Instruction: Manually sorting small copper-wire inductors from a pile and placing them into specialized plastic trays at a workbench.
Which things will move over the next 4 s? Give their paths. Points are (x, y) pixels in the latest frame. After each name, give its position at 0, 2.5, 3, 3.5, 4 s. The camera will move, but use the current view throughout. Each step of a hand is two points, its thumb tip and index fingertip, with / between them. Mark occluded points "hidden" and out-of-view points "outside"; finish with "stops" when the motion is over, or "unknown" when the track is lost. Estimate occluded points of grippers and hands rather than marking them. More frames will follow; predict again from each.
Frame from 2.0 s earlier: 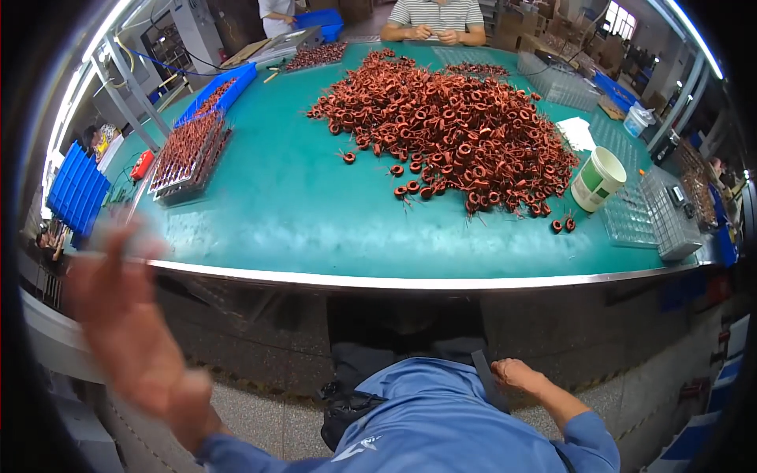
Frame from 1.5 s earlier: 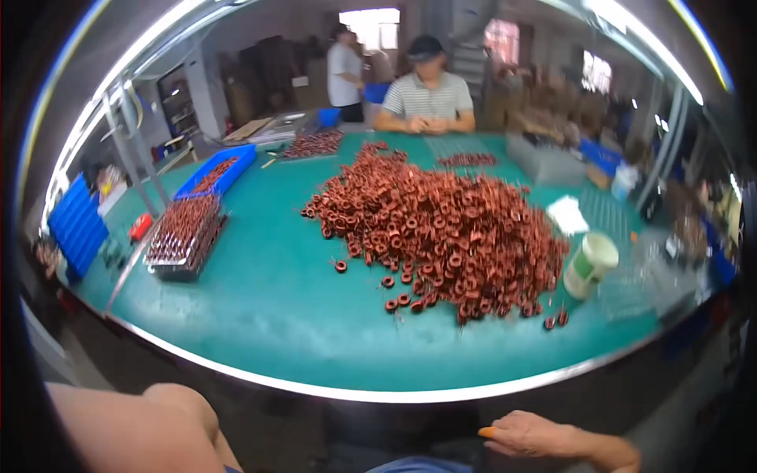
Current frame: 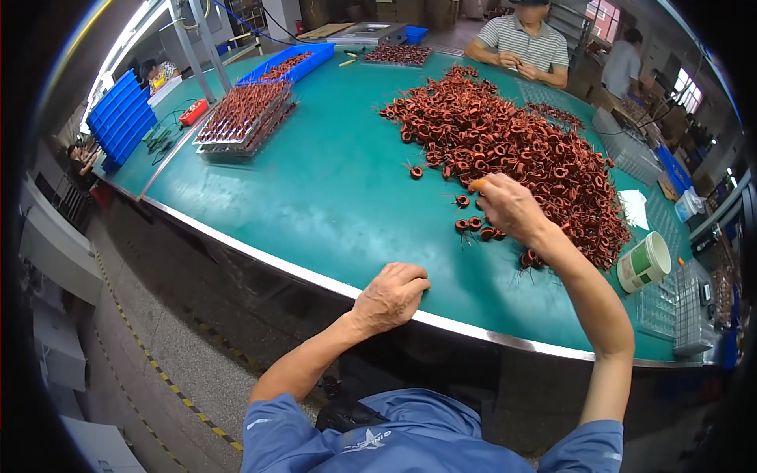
copper-wire ring inductor: hidden (499, 194) (449, 247) hidden hidden
left hand: (417, 291)/(423, 285) (435, 226)/(442, 214) (447, 230)/(455, 232) (446, 249)/(453, 259) (457, 247)/(465, 254)
right hand: (485, 195)/(479, 185) (526, 165)/(518, 157) (467, 258)/(472, 222) (464, 247)/(461, 240) (471, 251)/(476, 248)

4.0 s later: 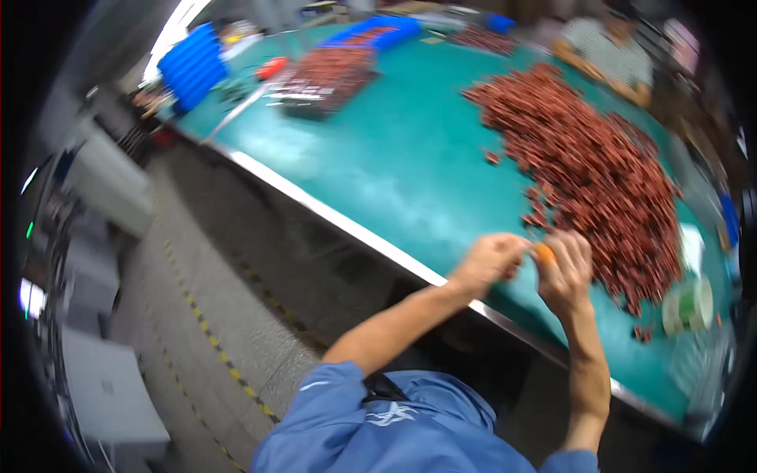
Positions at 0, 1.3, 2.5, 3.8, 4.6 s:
copper-wire ring inductor: hidden (558, 262) (525, 278) (522, 291) (524, 287)
left hand: (528, 241)/(534, 251) (364, 351)/(367, 361) (355, 352)/(352, 327) (417, 328)/(421, 319) (360, 361)/(365, 351)
right hand: (541, 248)/(546, 246) (586, 240)/(569, 245) (553, 249)/(543, 260) (544, 261)/(537, 271) (545, 256)/(537, 266)

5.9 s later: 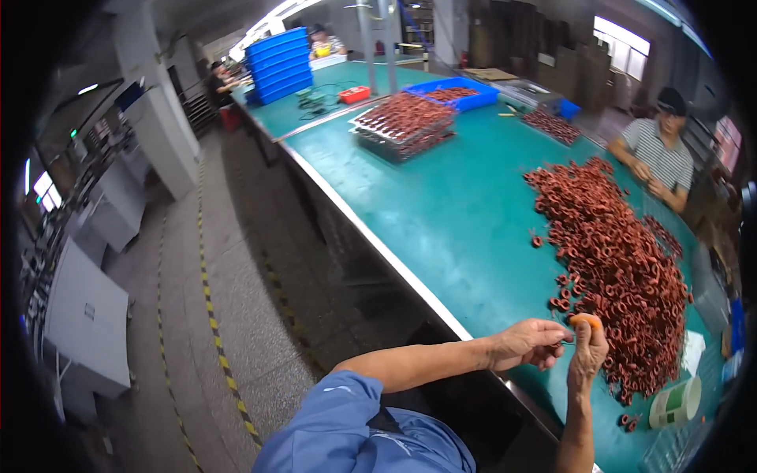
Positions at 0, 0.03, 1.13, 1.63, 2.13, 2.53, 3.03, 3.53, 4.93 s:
copper-wire ring inductor: (555, 341) (555, 338) (552, 316) hidden hidden hidden hidden hidden (554, 324)
left hand: (563, 330)/(570, 337) (562, 329)/(570, 336) (561, 324)/(567, 314) (553, 329)/(553, 335) (561, 338)/(566, 336) (563, 324)/(563, 329) (569, 320)/(568, 316) (565, 338)/(570, 330) (555, 326)/(561, 321)
right hand: (583, 322)/(576, 323) (583, 322)/(577, 324) (574, 320)/(558, 322) (570, 327)/(573, 317) (589, 320)/(580, 322) (586, 321)/(579, 321) (607, 320)/(592, 315) (582, 321)/(575, 332) (571, 327)/(566, 335)

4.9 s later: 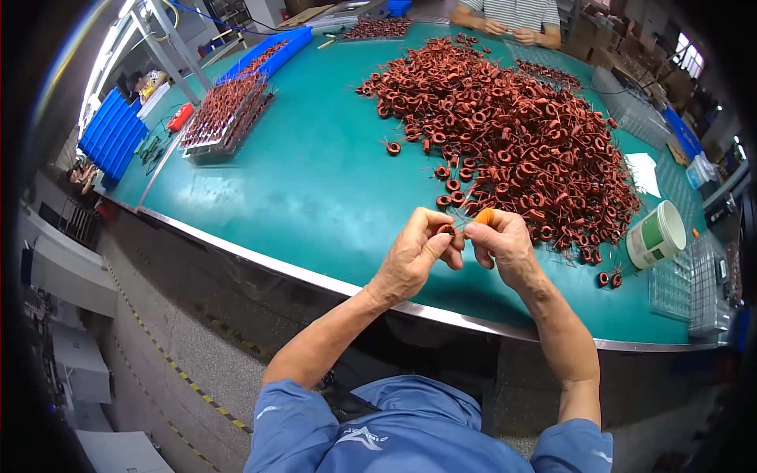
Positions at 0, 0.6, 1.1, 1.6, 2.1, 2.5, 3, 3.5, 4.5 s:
copper-wire ring inductor: (445, 233) (431, 251) (420, 266) (413, 262) (432, 264) (444, 264) (424, 302) (330, 296) (360, 279)
left hand: (445, 236)/(450, 225) (455, 252)/(455, 249) (445, 254)/(446, 250) (430, 252)/(430, 247) (428, 263)/(435, 258) (424, 259)/(425, 257) (471, 295)/(465, 269) (387, 305)/(381, 273) (244, 279)/(242, 277)
right hand: (467, 225)/(469, 235) (472, 238)/(468, 229) (475, 215)/(465, 235) (467, 212)/(457, 232) (438, 251)/(443, 235) (461, 260)/(472, 240) (501, 302)/(510, 271) (415, 274)/(419, 268) (424, 258)/(425, 259)

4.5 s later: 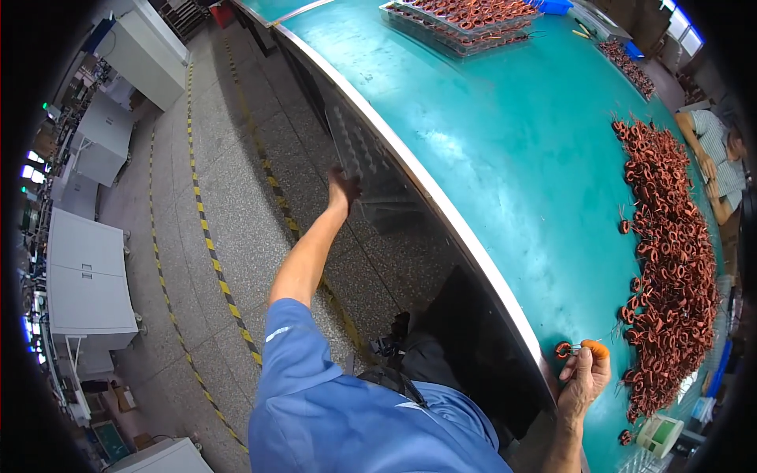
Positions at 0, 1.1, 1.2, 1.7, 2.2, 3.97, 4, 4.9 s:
copper-wire ring inductor: (564, 350) (611, 381) (608, 388) (608, 388) (608, 388) hidden hidden hidden
clear plastic tray: (361, 160) (410, 136) (471, 165) (526, 242) (531, 254) (558, 206) (560, 213) (574, 152)
clear plastic tray: (361, 162) (489, 371) (565, 419) (561, 453) (556, 438) (558, 449) (561, 455) (506, 360)
left hand: (358, 175)/(354, 170) (320, 273)/(316, 229) (391, 273)/(390, 230) (465, 309)/(466, 304) (491, 337)/(491, 336) (481, 306)/(481, 303) (462, 302)/(459, 294) (436, 264)/(427, 233)
right hand: (587, 348)/(583, 345) (619, 336)/(623, 328) (622, 343)/(633, 337) (469, 356)/(494, 320) (539, 352)/(549, 350) (631, 320)/(637, 307) (626, 321)/(633, 308) (654, 324)/(660, 307)

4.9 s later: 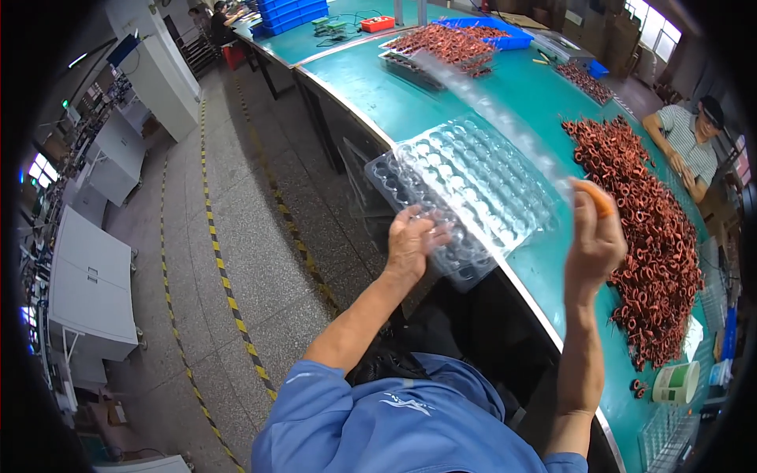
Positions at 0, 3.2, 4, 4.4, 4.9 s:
clear plastic tray: (497, 121) (493, 174) stops
clear plastic tray: (461, 196) (364, 86) stops
left hand: (424, 220)/(417, 205) (357, 464)/(338, 463) (375, 356)/(375, 354) (401, 291)/(398, 292) (362, 293)/(363, 294)
right hand: (580, 197)/(580, 186) (583, 298)/(596, 282) (582, 319)/(589, 299) (578, 325)/(585, 306) (586, 303)/(592, 291)

